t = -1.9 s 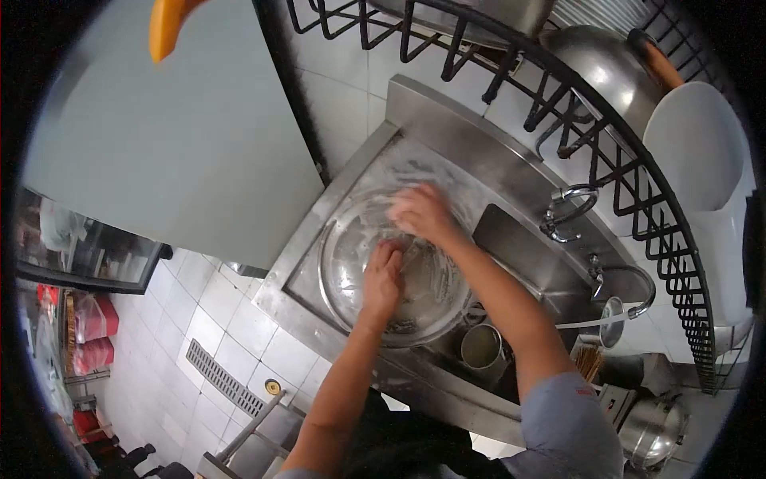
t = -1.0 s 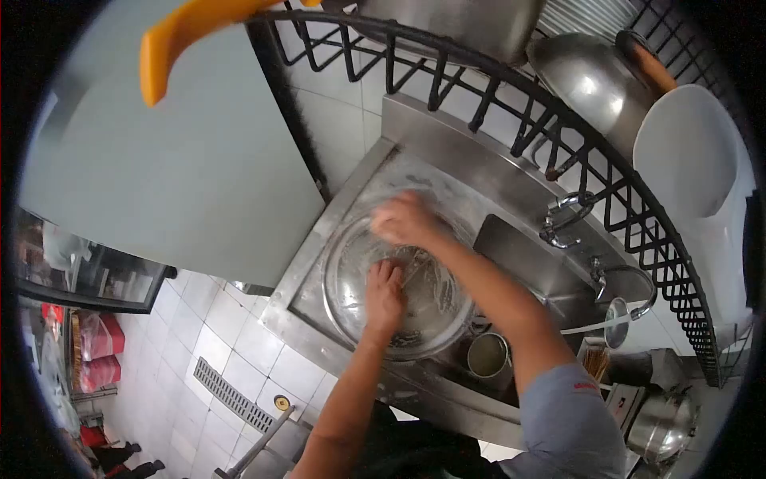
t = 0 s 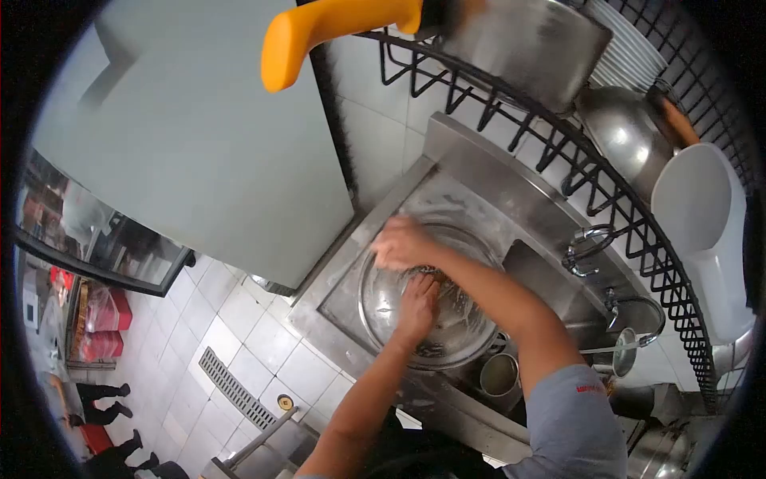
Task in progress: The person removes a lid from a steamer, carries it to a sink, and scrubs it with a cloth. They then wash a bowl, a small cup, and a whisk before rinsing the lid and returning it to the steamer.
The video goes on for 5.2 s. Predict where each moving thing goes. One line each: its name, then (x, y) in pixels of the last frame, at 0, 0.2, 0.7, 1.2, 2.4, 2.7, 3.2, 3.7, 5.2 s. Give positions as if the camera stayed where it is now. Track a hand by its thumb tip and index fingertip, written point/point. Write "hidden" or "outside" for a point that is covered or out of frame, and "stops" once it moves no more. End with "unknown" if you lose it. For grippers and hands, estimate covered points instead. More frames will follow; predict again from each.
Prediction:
pink cloth: (389, 241) (476, 253) (477, 269) (471, 296) (473, 317) (410, 231) (459, 326) (479, 317) (443, 274)
left hand: (436, 296)/(441, 283) (440, 289)/(445, 279) (427, 279)/(430, 264) (424, 279)/(426, 271) (424, 279)/(425, 270) (426, 280)/(426, 271) (425, 279)/(427, 271) (445, 287)/(427, 266) (431, 312)/(425, 290)
right hand: (388, 257)/(381, 245) (469, 253)/(473, 237) (470, 272)/(476, 256) (464, 296)/(461, 280) (467, 310)/(469, 297) (409, 237)/(408, 224) (455, 332)/(460, 319) (476, 319)/(482, 306) (436, 276)/(440, 265)

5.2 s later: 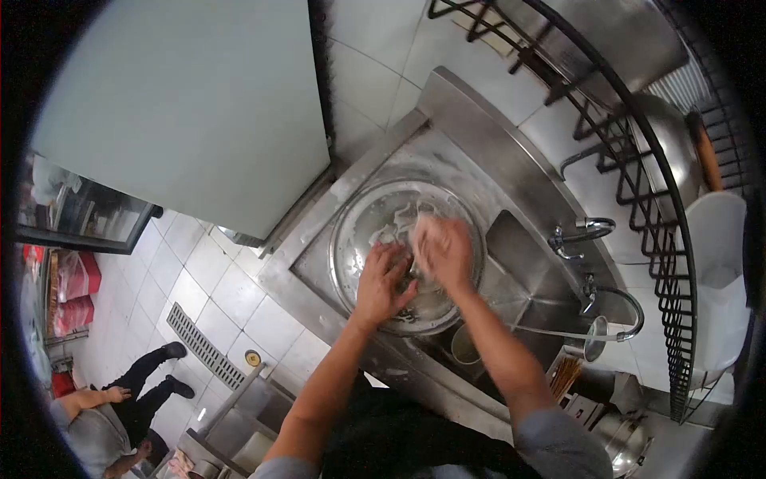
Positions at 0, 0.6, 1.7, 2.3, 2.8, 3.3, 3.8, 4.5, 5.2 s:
round steel steamer lid: (406, 256) (421, 236) (427, 244) (422, 272) (496, 325) (474, 350) (446, 334) (458, 349) (446, 359)
pink cloth: (429, 239) (427, 233) (427, 223) (449, 260) (516, 294) (491, 342) (475, 318) (477, 341) (544, 283)
left hand: (413, 280)/(408, 256) (404, 262)/(408, 250) (391, 245)/(389, 220) (381, 220)/(364, 223) (459, 295)/(457, 281) (425, 350)/(399, 347) (382, 337)/(355, 335) (396, 342)/(403, 319) (372, 362)/(374, 341)
right hand: (420, 241)/(426, 230) (416, 230)/(424, 221) (423, 223)/(441, 208) (452, 261)/(469, 247) (478, 329)/(516, 296) (502, 346)/(532, 313) (493, 320)/(513, 286) (482, 354)/(509, 325) (522, 287)/(527, 268)

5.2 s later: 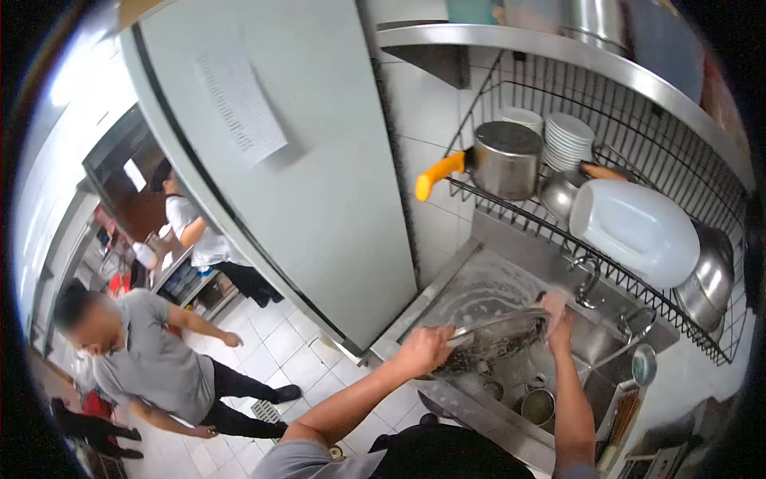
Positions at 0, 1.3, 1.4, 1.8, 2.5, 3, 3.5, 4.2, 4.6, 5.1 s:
round steel steamer lid: (491, 339) (473, 344) (477, 346) (493, 348) (483, 343) (483, 339) (472, 335) (463, 333) (487, 346) (489, 347)
pink cloth: (552, 307) (540, 312) (516, 306) (548, 310) (544, 306) (542, 309) (529, 297) (528, 304) (471, 313) (510, 317)
left hand: (452, 344)/(452, 332) (428, 343)/(426, 330) (445, 345)/(446, 330) (455, 346)/(455, 337) (444, 333)/(439, 320) (433, 336)/(428, 334) (419, 335)/(414, 335) (413, 332)/(399, 334) (445, 341)/(449, 321) (444, 346)/(447, 326)
right hand: (538, 312)/(540, 302) (536, 304)/(538, 295) (509, 309)/(513, 297) (537, 308)/(540, 299) (540, 305)/(536, 299) (531, 307)/(531, 299) (534, 298)/(530, 289) (520, 303)/(521, 290) (479, 322)/(488, 307) (518, 323)/(523, 309)

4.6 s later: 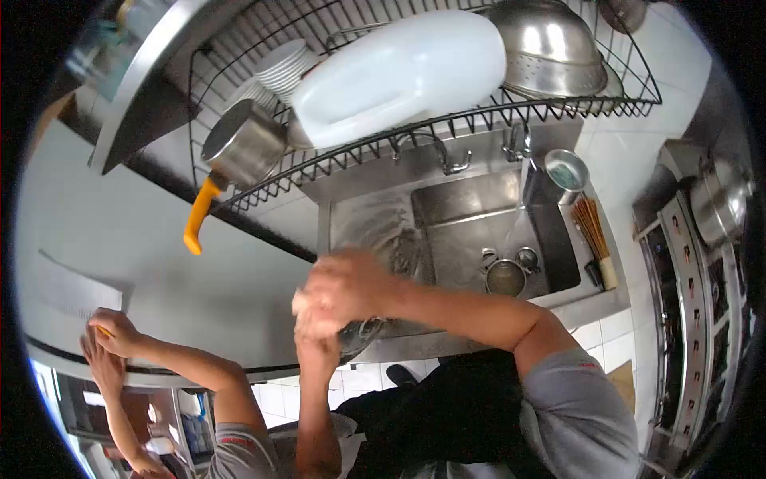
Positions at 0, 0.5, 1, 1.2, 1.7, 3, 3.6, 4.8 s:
round steel steamer lid: (371, 299) (381, 294) (387, 297) (390, 292) (391, 290) (377, 289) (364, 291) (366, 288)
pink cloth: (309, 299) (342, 273) (342, 257) (377, 226) (396, 215) (379, 236) (350, 259) (331, 263)
left hand: (331, 329)/(318, 311) (338, 331)/(325, 313) (353, 318)/(342, 309) (360, 298)/(350, 297) (376, 292)/(371, 293) (356, 293)/(348, 287) (337, 313)/(334, 305) (331, 291)/(332, 297)
right hand: (322, 300)/(320, 280) (355, 270)/(353, 253) (352, 276)/(358, 260) (374, 241)/(368, 235) (392, 232)/(386, 221) (379, 252)/(371, 236) (357, 267)/(345, 256) (335, 276)/(327, 267)

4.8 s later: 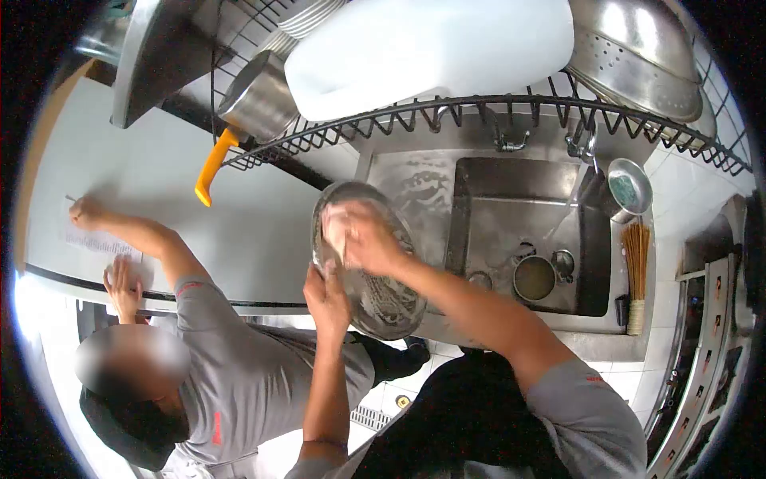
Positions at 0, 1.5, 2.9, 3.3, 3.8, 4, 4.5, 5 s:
round steel steamer lid: (369, 263) (423, 273) (434, 271) (476, 289) (459, 290) stops
pink cloth: (339, 230) (504, 242) (477, 277) (460, 313) (437, 266) (416, 283) (424, 248) (417, 287)
left hand: (330, 261)/(333, 264) (359, 292)/(373, 292) (373, 286)/(388, 286) (421, 304)/(430, 305) (404, 315)/(415, 313) (398, 315)/(412, 318) (406, 316)/(413, 322) (403, 314)/(411, 314)
right hand: (341, 243)/(334, 234) (490, 255)/(487, 247) (464, 301)/(455, 286) (458, 329)/(450, 310) (427, 280)/(422, 259) (406, 295)/(400, 276) (412, 267)/(402, 252) (414, 308)/(405, 286)

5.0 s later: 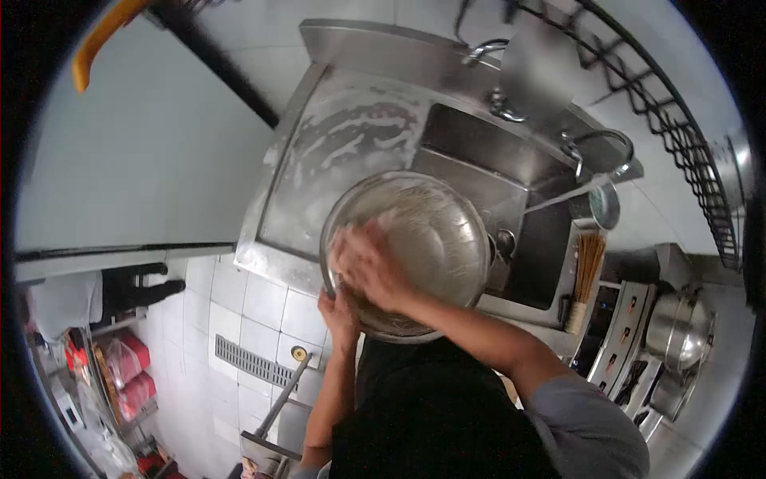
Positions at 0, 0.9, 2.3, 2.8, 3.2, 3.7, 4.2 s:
round steel steamer lid: (406, 256) (408, 256) (561, 223) (547, 237) (491, 245) (512, 183) (507, 204)
pink cloth: (357, 245) (401, 192) (600, 200) stops
left hand: (338, 280)/(346, 279) (342, 274)/(349, 276) (588, 199)/(575, 184) (539, 187)/(541, 164) (463, 183)/(439, 178) (431, 157)/(435, 161) (427, 195)/(442, 194)
right hand: (357, 275)/(351, 246) (390, 227)/(390, 205) (584, 213)/(586, 214) (600, 262)/(585, 257) (557, 259)/(545, 259) (567, 167)/(565, 169) (549, 216)/(579, 203)

